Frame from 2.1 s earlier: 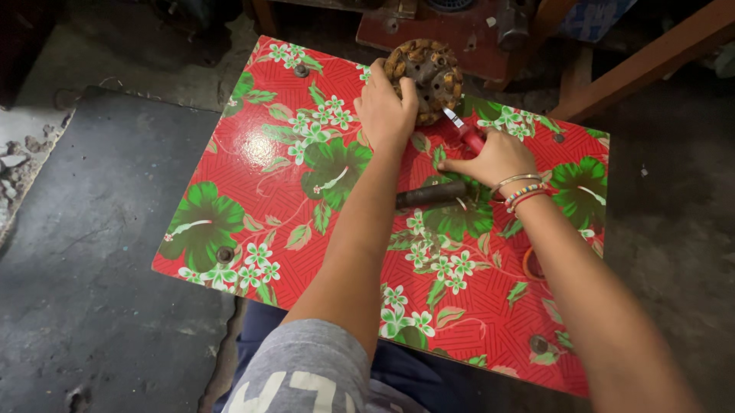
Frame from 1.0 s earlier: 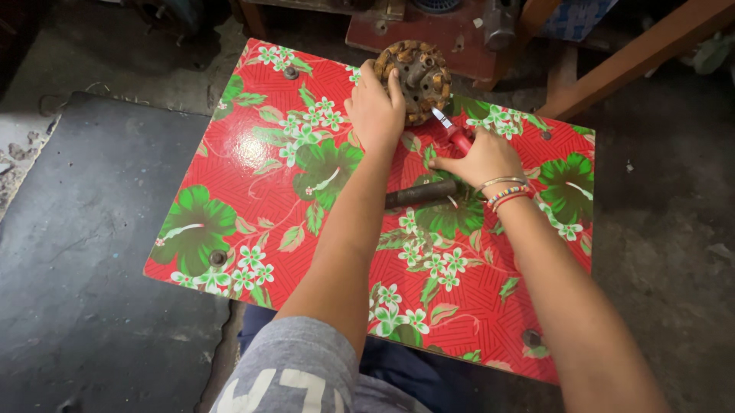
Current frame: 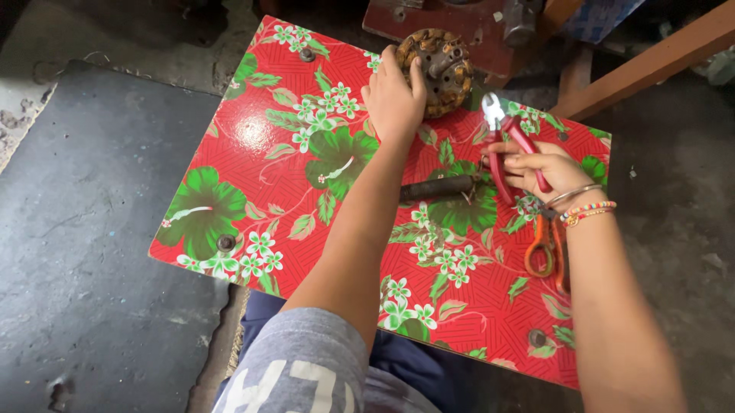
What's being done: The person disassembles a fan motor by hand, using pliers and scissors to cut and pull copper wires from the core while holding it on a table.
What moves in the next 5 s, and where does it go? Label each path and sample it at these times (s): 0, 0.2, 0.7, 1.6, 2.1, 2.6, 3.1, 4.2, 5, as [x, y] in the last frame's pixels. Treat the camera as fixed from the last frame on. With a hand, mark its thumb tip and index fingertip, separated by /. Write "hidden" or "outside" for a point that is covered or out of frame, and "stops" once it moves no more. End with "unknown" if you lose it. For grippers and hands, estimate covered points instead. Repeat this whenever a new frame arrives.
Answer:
red-handled cutting pliers: [508, 143] [493, 143] [481, 136] [467, 125] [471, 116] [462, 127] [460, 133] [470, 159] [456, 143]
right hand: [510, 159]/[494, 146] [498, 159]/[484, 143] [484, 155]/[470, 149] [491, 139]/[478, 136] [484, 133]/[484, 135] [460, 156]/[478, 160] [451, 159]/[478, 162] [482, 157]/[464, 169] [484, 143]/[500, 131]

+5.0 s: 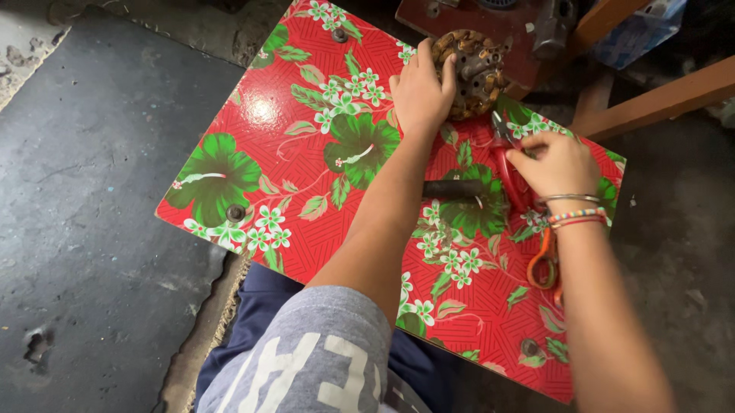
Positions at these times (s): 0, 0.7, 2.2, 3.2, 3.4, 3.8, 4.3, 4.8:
red-handled cutting pliers: [510, 153] [515, 154] [515, 154] [515, 154] [515, 154] [515, 154] [493, 148] [511, 135]
right hand: [510, 157]/[527, 148] [476, 142]/[473, 116] [484, 129]/[488, 99] [473, 136]/[480, 89] [467, 138]/[495, 85] [510, 212]/[533, 167] [493, 175]/[514, 166] [504, 161]/[498, 159]

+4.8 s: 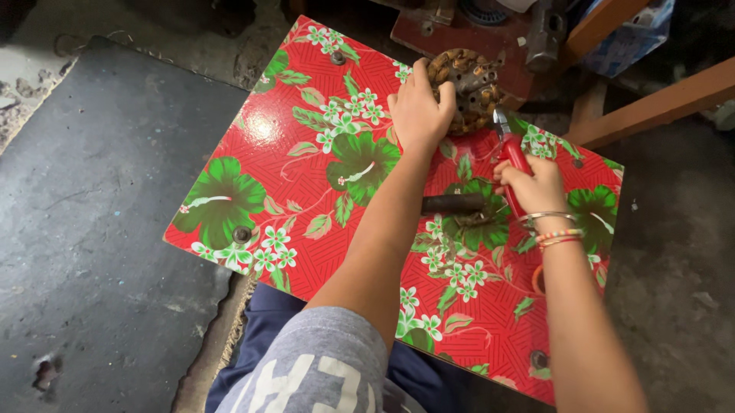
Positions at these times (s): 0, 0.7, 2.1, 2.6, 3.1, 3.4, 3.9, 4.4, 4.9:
red-handled cutting pliers: [512, 153] [512, 149] [509, 144] [494, 155] [496, 160] [498, 157] [500, 160] [496, 160] [493, 162]
right hand: [503, 169]/[497, 167] [507, 169]/[498, 173] [512, 156]/[521, 165] [486, 174]/[494, 178] [479, 168]/[494, 166] [476, 171]/[489, 180] [480, 183]/[487, 182] [481, 166]/[489, 175] [484, 149]/[490, 180]

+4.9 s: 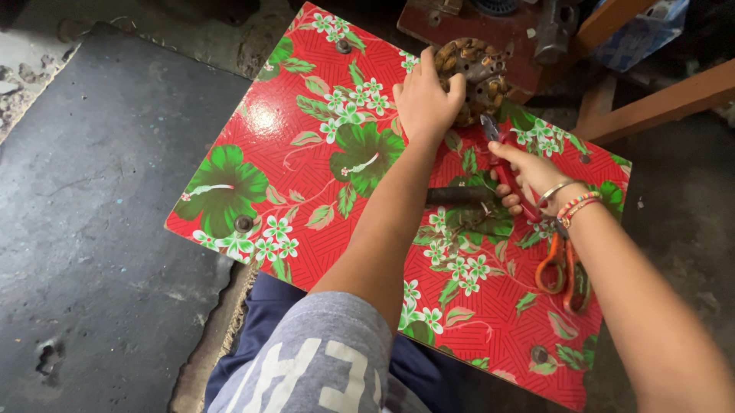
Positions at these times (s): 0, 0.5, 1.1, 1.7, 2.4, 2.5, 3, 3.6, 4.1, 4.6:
red-handled cutting pliers: [504, 156] [504, 158] [508, 153] [513, 170] [584, 161] [624, 143] [545, 148] [592, 141] [614, 154] [594, 175]
left hand: [456, 78]/[430, 50] [455, 75]/[429, 45] [458, 78]/[431, 50] [456, 78]/[431, 54] [455, 76]/[416, 39] [455, 76]/[415, 37] [456, 76]/[416, 35] [456, 75]/[423, 42] stops
right hand: [493, 145]/[497, 177] [486, 162]/[495, 181] [500, 168]/[498, 178] [525, 194]/[513, 179] [554, 158]/[558, 138] [588, 139]/[597, 119] [532, 168]/[544, 180] [588, 159]/[590, 152] [595, 187]/[612, 185] [597, 194]/[618, 176]

